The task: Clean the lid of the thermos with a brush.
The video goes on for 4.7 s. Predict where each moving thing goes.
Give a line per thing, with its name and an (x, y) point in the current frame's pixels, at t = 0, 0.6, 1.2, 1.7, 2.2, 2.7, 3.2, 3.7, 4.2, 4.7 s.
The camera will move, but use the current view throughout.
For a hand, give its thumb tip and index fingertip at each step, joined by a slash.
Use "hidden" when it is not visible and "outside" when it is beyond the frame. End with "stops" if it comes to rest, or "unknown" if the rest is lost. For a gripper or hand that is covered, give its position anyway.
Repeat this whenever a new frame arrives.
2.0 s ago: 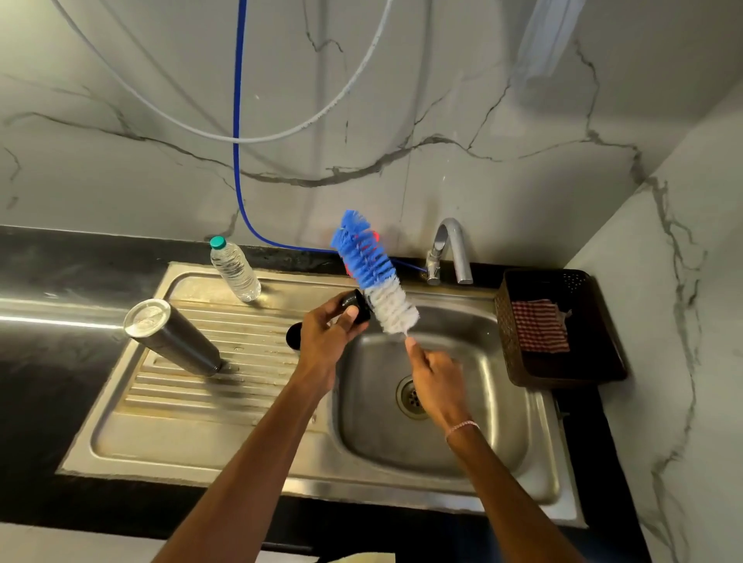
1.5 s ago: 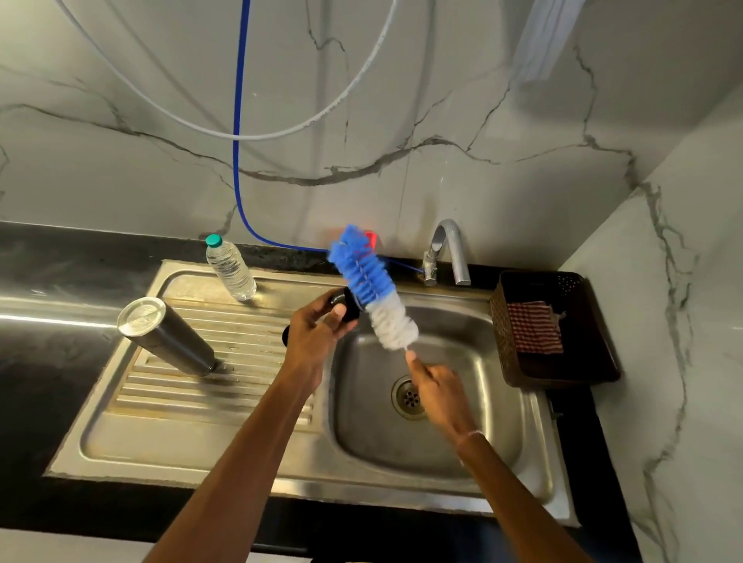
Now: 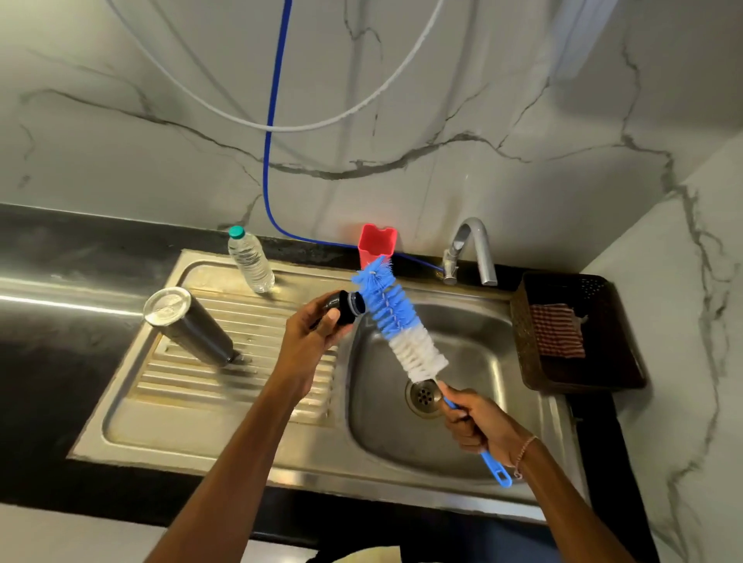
blue and white bottle brush: (418, 353) (417, 331) (454, 319) (440, 337) (409, 360) (394, 345) (403, 322) (421, 229) (390, 223) (408, 196)
black thermos stopper: (346, 306) (368, 339) (406, 300) (390, 354) (333, 385) (289, 365) hidden hidden hidden hidden
steel thermos cup lid: (314, 331) (314, 331) (314, 331) (314, 331) (314, 331) (314, 331) (315, 325) (327, 299) (321, 304) (330, 299)
left hand: (339, 313)/(345, 297) (371, 351)/(360, 321) (412, 316)/(408, 275) (405, 370)/(387, 336) (343, 392)/(328, 371) (296, 379)/(292, 350) (326, 347)/(325, 340) (326, 302)/(326, 293) (321, 304)/(316, 298) (328, 297)/(323, 290)
right hand: (440, 382)/(464, 414) (442, 361)/(443, 395) (474, 358)/(465, 385) (456, 374)/(446, 401) (429, 395)/(421, 419) (412, 378)/(405, 402) (421, 356)/(414, 375) (458, 228)/(466, 228) (412, 202)/(413, 197) (438, 177)/(449, 169)

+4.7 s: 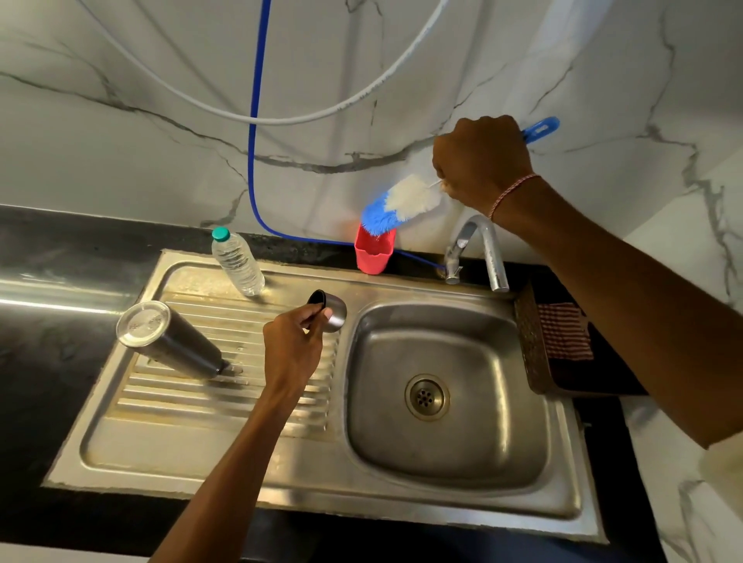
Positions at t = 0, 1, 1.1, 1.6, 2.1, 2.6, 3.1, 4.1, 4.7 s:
blue and white bottle brush: (414, 196) (443, 252) (441, 283) (457, 349) (468, 337) (478, 363) (463, 336) (467, 342) (458, 337)
steel thermos cup lid: (329, 311) (350, 309) (360, 310) (423, 339) (442, 337) (419, 313) (418, 307) (424, 317) (425, 329)
left hand: (326, 308)/(320, 299) (336, 294)/(347, 310) (347, 293)/(360, 307) (416, 327)/(437, 329) (433, 331)/(452, 336) (393, 303)/(413, 310) (402, 302)/(420, 309) (412, 309)/(419, 308) (414, 320)/(430, 315)
right hand: (449, 174)/(462, 166) (470, 290)/(469, 300) (455, 333)/(450, 349) (473, 397)/(467, 407) (485, 380)/(479, 397) (498, 396)/(512, 437) (475, 372)/(479, 420) (483, 380)/(482, 419) (475, 375)/(466, 409)

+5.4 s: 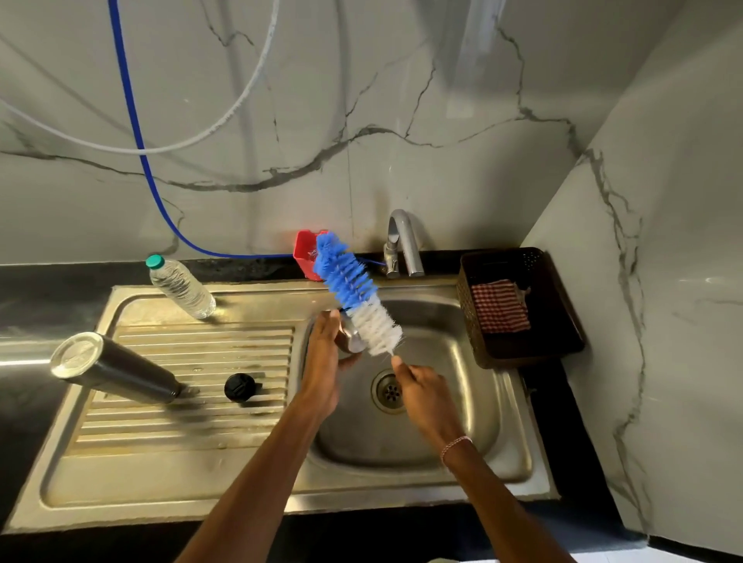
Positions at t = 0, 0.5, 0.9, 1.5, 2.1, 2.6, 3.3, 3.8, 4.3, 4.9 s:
blue and white bottle brush: (375, 327) (397, 350) (381, 341) (349, 325) (355, 322) (353, 336) (344, 330) (348, 341) (352, 338) (340, 341)
steel thermos cup lid: (351, 334) (291, 314) (290, 311) (277, 289) (284, 293) (284, 297) (272, 297) (278, 313) (275, 313) (268, 309)
left hand: (338, 313)/(354, 317) (288, 306)/(288, 300) (296, 281)/(307, 295) (276, 269)/(290, 278) (284, 271)/(301, 281) (284, 277)/(299, 286) (272, 277)/(291, 285) (272, 287)/(291, 302) (270, 290)/(285, 313) (267, 285)/(282, 306)
right hand: (395, 357)/(406, 398) (433, 385)/(434, 394) (455, 370)/(436, 357) (417, 370)/(421, 373) (410, 361)/(407, 393) (405, 366)/(420, 389) (402, 366)/(410, 394) (407, 360)/(427, 393) (424, 356)/(441, 375) (409, 369)/(420, 398)

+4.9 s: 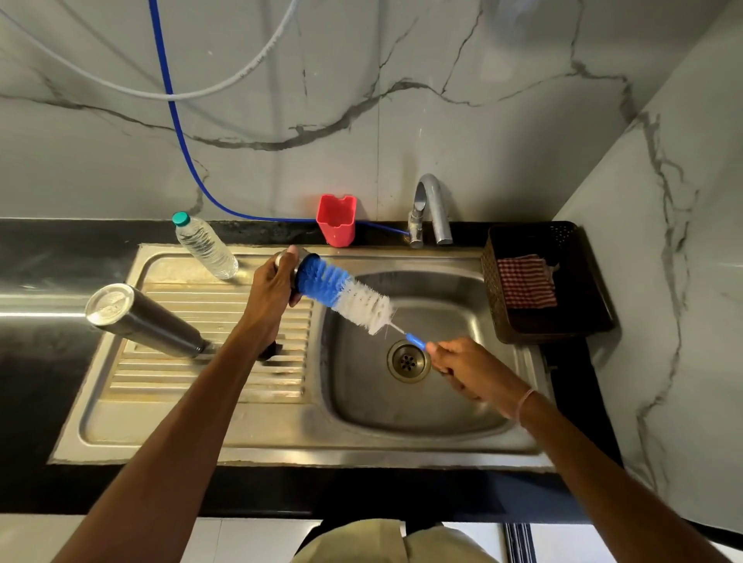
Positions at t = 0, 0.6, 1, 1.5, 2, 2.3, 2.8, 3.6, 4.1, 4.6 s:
blue and white bottle brush: (363, 305) (360, 303) (370, 292) (362, 304) (368, 304) (370, 307) (372, 317) (375, 302) (365, 313) (395, 326)
right hand: (432, 337)/(442, 365) (429, 340)/(441, 357) (438, 327)/(449, 348) (421, 332)/(430, 365) (418, 342)/(435, 377) (427, 339)/(438, 378) (427, 347)/(447, 379) (437, 346)/(451, 366) (423, 351)/(431, 365) (446, 355)/(471, 387)

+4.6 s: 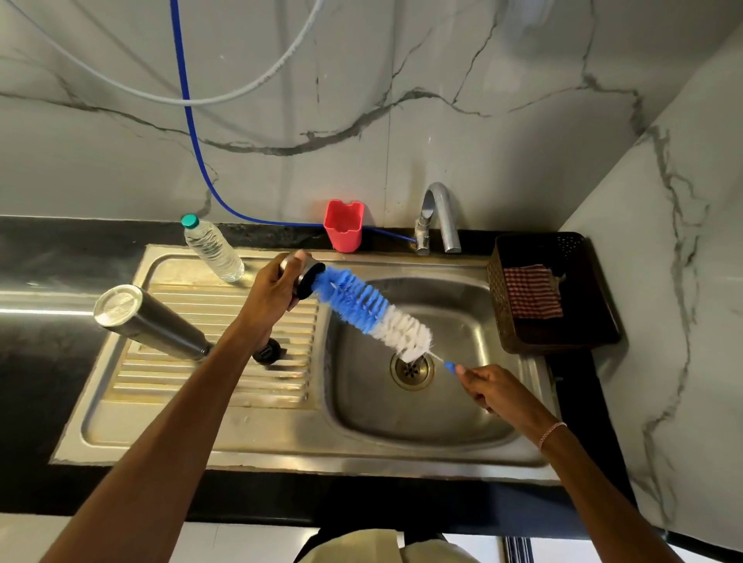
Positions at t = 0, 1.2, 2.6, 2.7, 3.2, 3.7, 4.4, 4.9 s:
blue and white bottle brush: (402, 333) (414, 317) (388, 320) (390, 321) (396, 320) (377, 249) (368, 196) (357, 191)
black thermos stopper: (267, 351) (267, 351) (267, 348) (275, 347) (283, 348) stops
steel thermos cup lid: (302, 276) (349, 310) (292, 312) stops
left hand: (301, 252)/(311, 268) (363, 331)/(347, 295) (281, 366)/(267, 341) (288, 365)/(276, 338) (305, 360)/(273, 326) (316, 311)/(289, 277) (345, 266)/(330, 219) (353, 266)/(334, 222)
right hand: (453, 364)/(478, 397) (445, 364)/(442, 387) (409, 363)/(402, 370) (410, 366)/(404, 374) (415, 366)/(411, 375) (414, 286)/(416, 274) (404, 169)/(403, 163) (382, 149)/(387, 152)

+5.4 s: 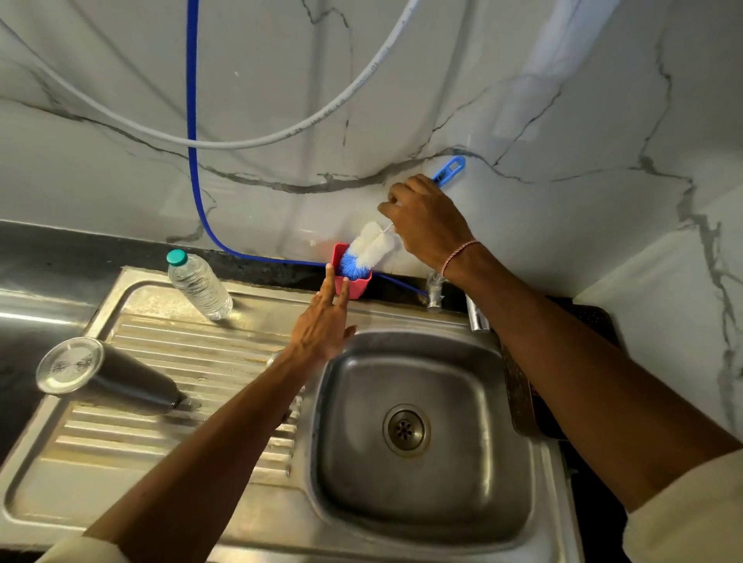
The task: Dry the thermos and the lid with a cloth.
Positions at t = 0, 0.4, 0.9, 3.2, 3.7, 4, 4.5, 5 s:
steel thermos bottle: (111, 377) (111, 377) (111, 377) (111, 377) (138, 372) (151, 381) (307, 464) (340, 458)
red checkered cloth: (549, 372) (549, 372) (554, 368) (287, 466) (330, 444) (355, 431) (395, 410) (426, 391)
left hand: (356, 330)/(347, 271) (377, 338)/(361, 284) (550, 451)/(521, 366) (264, 429)/(248, 396) (114, 402)/(82, 345) (55, 437)/(15, 406) (258, 521)/(270, 502) (280, 481)/(313, 493)
right hand: (406, 226)/(398, 208) (440, 279)/(442, 258) (577, 409)/(577, 389) unknown

